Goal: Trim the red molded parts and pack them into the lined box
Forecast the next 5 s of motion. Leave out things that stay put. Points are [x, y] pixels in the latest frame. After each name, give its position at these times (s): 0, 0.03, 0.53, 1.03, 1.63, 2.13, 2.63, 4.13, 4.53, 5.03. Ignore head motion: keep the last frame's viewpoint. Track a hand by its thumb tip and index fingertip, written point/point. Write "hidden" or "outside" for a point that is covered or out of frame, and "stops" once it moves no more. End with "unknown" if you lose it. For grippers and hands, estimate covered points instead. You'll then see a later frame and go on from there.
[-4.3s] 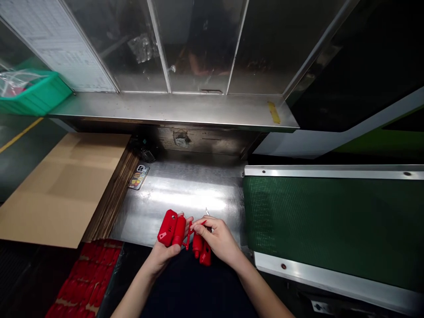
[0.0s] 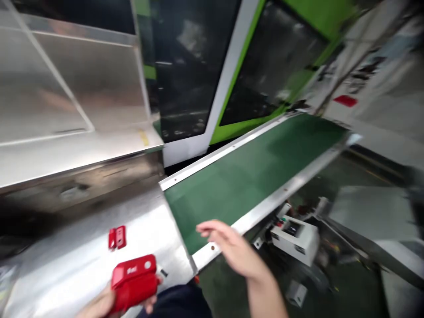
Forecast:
red molded plastic part: [134, 281] [135, 282] [108, 295] outside outside outside outside outside outside outside
slim metal trimming knife: [161, 270] [161, 270] [161, 270] [161, 270] [146, 260] [137, 287] outside outside outside [130, 307]
left hand: [111, 287]/[144, 275] [111, 287]/[144, 275] outside/[103, 303] outside/[64, 304] outside outside outside outside outside outside
right hand: [216, 232]/[205, 230] [189, 238]/[180, 237] [110, 283]/[111, 291] outside [135, 269]/[140, 260] [109, 299]/[115, 315] outside outside outside [101, 290]/[115, 306]

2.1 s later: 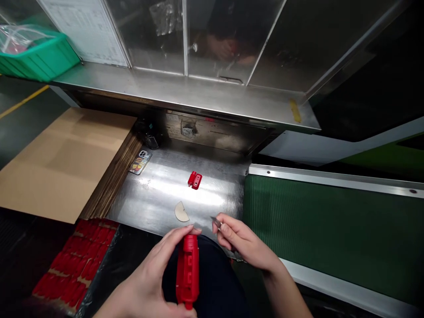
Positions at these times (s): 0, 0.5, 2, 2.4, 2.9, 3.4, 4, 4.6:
red molded plastic part: [188, 270] [190, 286] [189, 291] [189, 288] [189, 281] [162, 251] [149, 218] [150, 219]
slim metal trimming knife: [222, 230] [201, 255] [201, 264] [200, 262] [228, 243] [215, 227] [207, 216] [207, 216]
cream half-round pad: [181, 212] [181, 212] [181, 212] [181, 212] [181, 212] [181, 212] [179, 226] [178, 226]
left hand: [189, 310]/[188, 229] outside/[197, 246] outside/[194, 250] outside/[195, 246] outside/[195, 239] [153, 274]/[155, 221] [152, 228]/[142, 202] [163, 232]/[140, 202]
right hand: [219, 225]/[213, 235] [203, 255]/[206, 269] [203, 268]/[207, 278] [202, 264]/[209, 277] [210, 212]/[209, 228] [188, 210]/[192, 204] [176, 223]/[175, 221] [175, 233]/[179, 235]

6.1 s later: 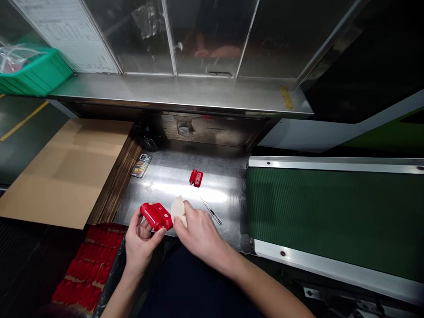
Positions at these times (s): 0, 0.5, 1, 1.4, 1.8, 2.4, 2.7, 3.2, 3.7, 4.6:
red molded plastic part: [156, 216] [157, 218] [156, 218] [147, 217] [161, 229] [161, 212] [149, 204] stops
red molded plastic part: [196, 178] [196, 178] [196, 178] [196, 178] [196, 178] [196, 178] [194, 180] [163, 215] [157, 219] [110, 266]
slim metal trimming knife: [211, 212] [211, 212] [211, 212] [211, 212] [211, 212] [211, 212] [211, 212] [211, 212] [207, 208] [120, 239]
cream half-round pad: [178, 211] [177, 217] [176, 222] [198, 213] stops
left hand: [165, 226]/[147, 208] [163, 224]/[150, 206] [161, 224]/[149, 207] [129, 222]/[142, 205] [147, 239]/[155, 208] [153, 210]/[159, 212] [143, 204]/[145, 204] [163, 225]/[164, 200] [157, 241]/[158, 200] [110, 306]/[112, 225]
right hand: [178, 221]/[179, 221] [178, 221]/[179, 222] [174, 228]/[176, 227] [196, 213]/[200, 209] [179, 211]/[173, 217] [177, 203]/[182, 199] [193, 188]/[196, 170] [152, 240]/[167, 204] [205, 206]/[209, 205] [117, 239]/[124, 257]

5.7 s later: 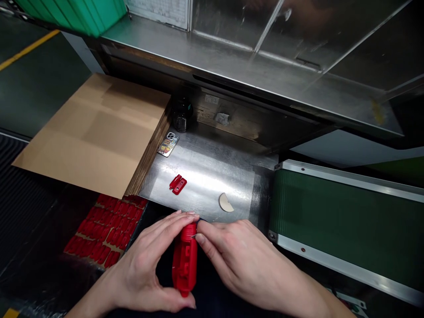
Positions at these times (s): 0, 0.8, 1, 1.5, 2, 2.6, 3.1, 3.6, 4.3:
red molded plastic part: [185, 259] [183, 250] [175, 236] [171, 215] [176, 207] [176, 193] [163, 194] stops
slim metal trimming knife: [195, 237] [223, 229] [223, 221] [226, 182] [229, 185] stops
cream half-round pad: [225, 203] [225, 203] [225, 203] [225, 203] [224, 202] [210, 198] [189, 202] [186, 205] [184, 205]
left hand: [190, 291]/[190, 219] [187, 279]/[188, 212] [185, 271]/[171, 202] [164, 237]/[163, 188] [174, 226]/[162, 186] [180, 201]/[167, 182] [177, 209]/[150, 183] [177, 206]/[151, 181] [176, 205]/[152, 179]
right hand: [198, 238]/[208, 252] [210, 187]/[210, 204] [216, 188]/[213, 202] [221, 181]/[225, 179] [222, 207]/[226, 201] [209, 196]/[206, 201] [189, 206]/[191, 209] [184, 208]/[187, 210] [182, 207]/[186, 210]

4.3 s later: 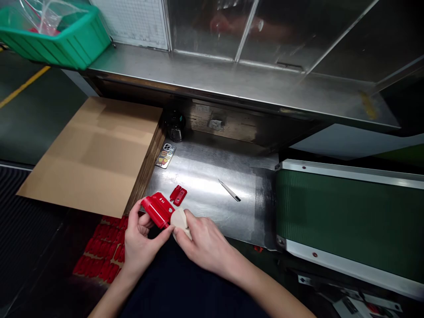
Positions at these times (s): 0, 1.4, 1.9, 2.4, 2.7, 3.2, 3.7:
red molded plastic part: [158, 210] [196, 208] [197, 216] [188, 226] [186, 236] [173, 266] [149, 284]
cream half-round pad: [180, 222] [220, 203] stops
orange air blow gun: [258, 250] [258, 250] [265, 259] [272, 269] [234, 249] [211, 266] [171, 247]
left hand: [170, 223]/[146, 198] [199, 211]/[198, 202] [200, 215]/[199, 207] [190, 224]/[190, 225] [188, 236]/[188, 233] [170, 259]/[173, 259] [147, 289]/[149, 282]
right hand: [177, 226]/[181, 228] [223, 229]/[225, 235] [254, 235]/[255, 238] [267, 267]/[257, 259] [234, 259]/[237, 259] [211, 273]/[220, 271] [162, 263]/[178, 257]

